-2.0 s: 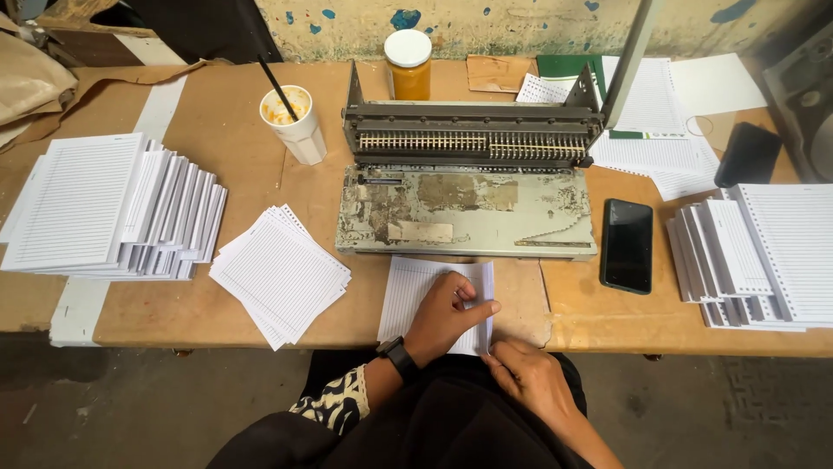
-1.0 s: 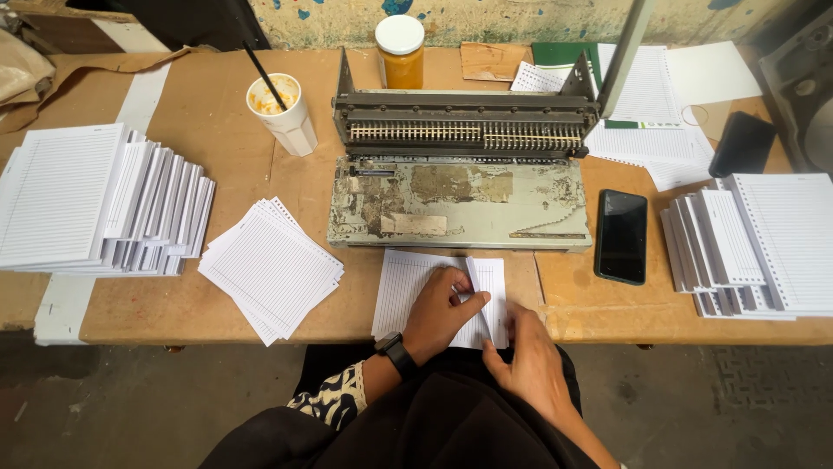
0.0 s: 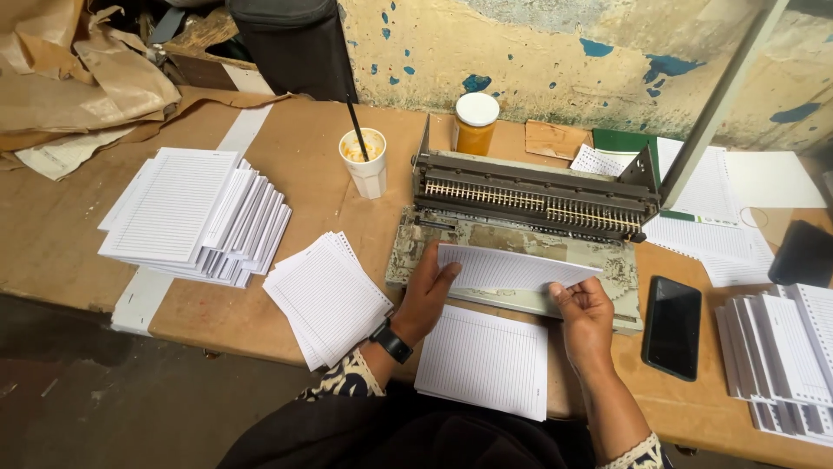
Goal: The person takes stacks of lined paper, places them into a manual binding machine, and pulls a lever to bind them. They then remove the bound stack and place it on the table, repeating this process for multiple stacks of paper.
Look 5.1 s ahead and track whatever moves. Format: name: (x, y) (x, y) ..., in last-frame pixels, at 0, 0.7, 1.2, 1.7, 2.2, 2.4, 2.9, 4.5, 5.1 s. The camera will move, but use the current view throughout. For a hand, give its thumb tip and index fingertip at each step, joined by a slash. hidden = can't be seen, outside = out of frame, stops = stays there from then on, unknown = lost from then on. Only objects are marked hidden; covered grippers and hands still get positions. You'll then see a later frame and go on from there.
batch of lined sheets: (513, 270) (505, 259) (493, 252) (491, 249) (493, 244) (489, 241) (476, 237) (477, 232) (321, 286)
binding machine lever: (722, 99) (722, 99) (722, 99) (722, 99) (722, 99) (722, 99) (722, 99) (727, 94) (693, 185)
left hand: (457, 263)/(462, 252) (450, 258)/(452, 259) (443, 247)/(423, 225) (501, 281)/(507, 266) (496, 272)/(504, 258) (490, 267)/(499, 254) (483, 263)/(490, 243) (458, 260)/(487, 241) (302, 300)/(287, 286)
right hand: (557, 289)/(564, 276) (548, 287)/(555, 271) (543, 273)/(561, 261) (539, 266)/(555, 254) (541, 260)/(557, 250) (539, 258)/(554, 250) (517, 241)/(532, 232) (730, 65)/(795, 22) unknown

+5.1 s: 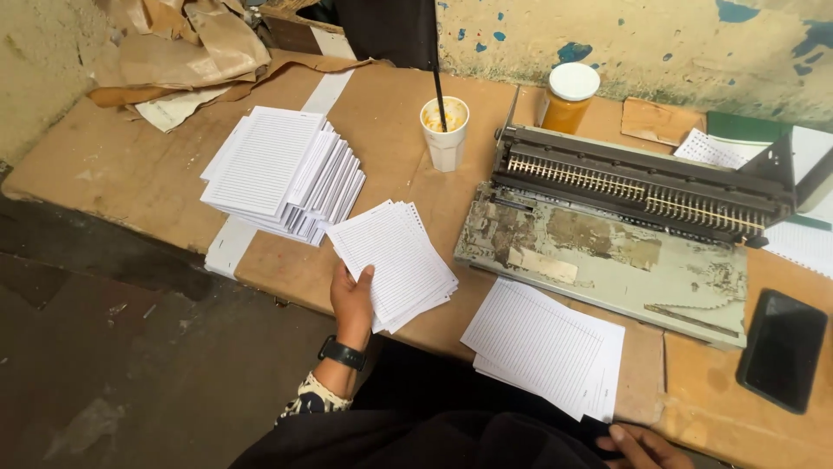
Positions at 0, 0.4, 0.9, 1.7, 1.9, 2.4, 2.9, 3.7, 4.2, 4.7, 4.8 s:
batch of lined sheets: (534, 345) (534, 345) (556, 348) (572, 351) (573, 351) (573, 349) (572, 349) (603, 313) (619, 258) (609, 247) (597, 256)
left hand: (369, 268)/(356, 253) (467, 320)/(461, 289) (562, 403)/(569, 387) (595, 416)/(591, 388) (594, 410)/(594, 387) (594, 409)/(590, 384) (585, 392)/(582, 383) (519, 283)/(525, 260) (549, 241)/(555, 235) (533, 244)/(531, 253) (532, 248)/(528, 250)

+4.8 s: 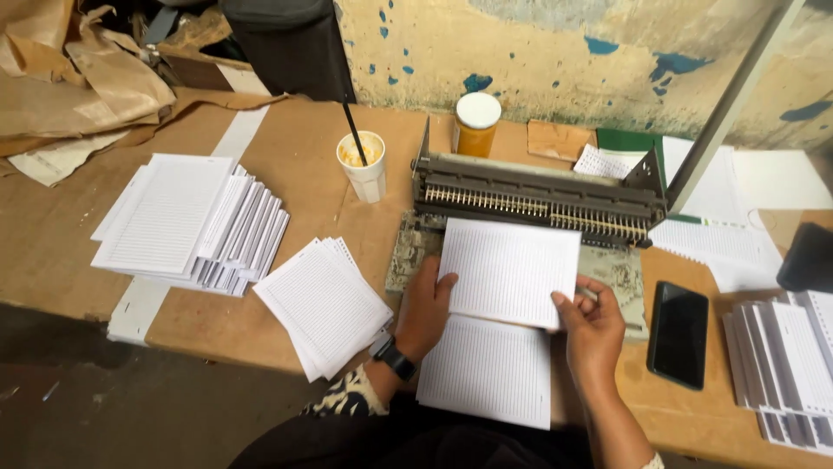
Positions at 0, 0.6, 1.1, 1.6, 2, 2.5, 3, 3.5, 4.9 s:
batch of lined sheets: (509, 271) (496, 258) (495, 247) (473, 241) (476, 240) (474, 239) (472, 244) (459, 238) (315, 302)
binding machine lever: (731, 104) (731, 104) (731, 104) (731, 104) (728, 92) (724, 279) (762, 133) (709, 140) (709, 140)
left hand: (453, 269)/(451, 270) (443, 256)/(428, 239) (469, 255)/(459, 231) (479, 275)/(485, 260) (477, 275)/(484, 255) (475, 272)/(481, 251) (475, 273)/(480, 254) (478, 272)/(479, 256) (288, 317)/(277, 304)
right hand: (558, 293)/(573, 280) (545, 276)/(561, 268) (543, 252)/(558, 248) (517, 241)/(532, 238) (699, 79)/(719, 88) (707, 350)/(738, 365) outside/(832, 40) (506, 243)/(491, 224) (561, 426)/(545, 424)

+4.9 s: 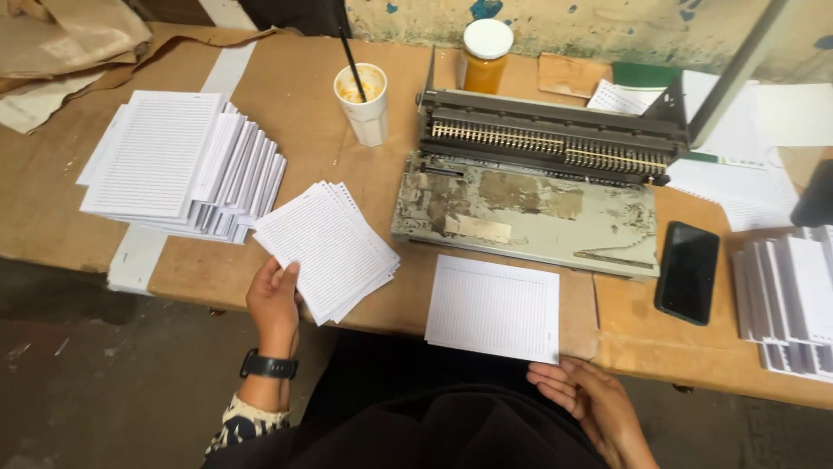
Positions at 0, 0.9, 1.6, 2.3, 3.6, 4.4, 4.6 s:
batch of lined sheets: (493, 307) (535, 215) (511, 209) (500, 188) (483, 183) (479, 181) (417, 192)
binding machine lever: (739, 70) (739, 70) (739, 70) (739, 70) (814, 1) (792, 14) (788, 17)
left hand: (294, 264)/(281, 251) (458, 213)/(464, 191) (454, 207)/(457, 204) (493, 217)/(498, 201) (491, 218)/(498, 192) (476, 211)/(488, 197) (358, 236)/(360, 216)
right hand: (567, 364)/(552, 363) (575, 235)/(590, 218) (557, 234)/(581, 216) (547, 197)/(564, 191) outside unknown

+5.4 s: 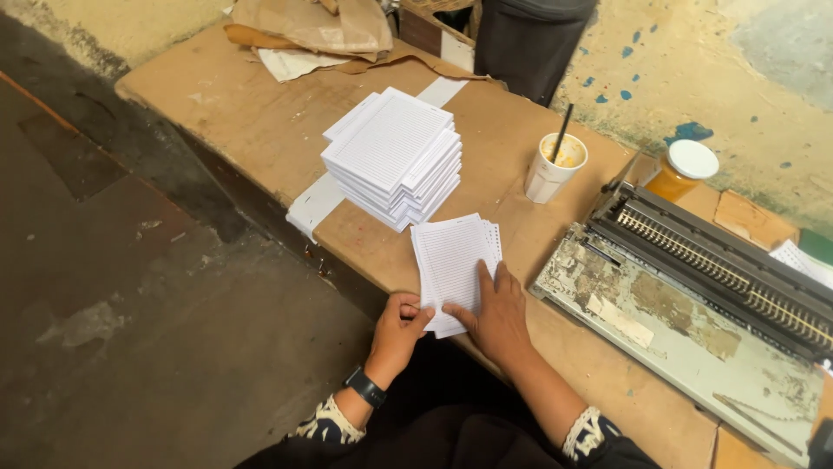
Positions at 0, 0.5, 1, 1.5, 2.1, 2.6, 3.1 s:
pile of punched lined sheets: (457, 275) (461, 285) (585, 355) (707, 322) (706, 331) (700, 329) (703, 323)
left hand: (429, 309)/(411, 301) (426, 299)/(426, 288) (588, 334)/(580, 304) (700, 291)/(704, 274) (698, 298)/(678, 277) (694, 304)/(676, 277) (688, 302)/(675, 273)
right hand: (441, 304)/(482, 263) (484, 328)/(477, 304) (607, 363)/(612, 351) (800, 365)/(816, 349) (768, 347)/(803, 350) (748, 351)/(782, 352) (771, 351)/(792, 352)

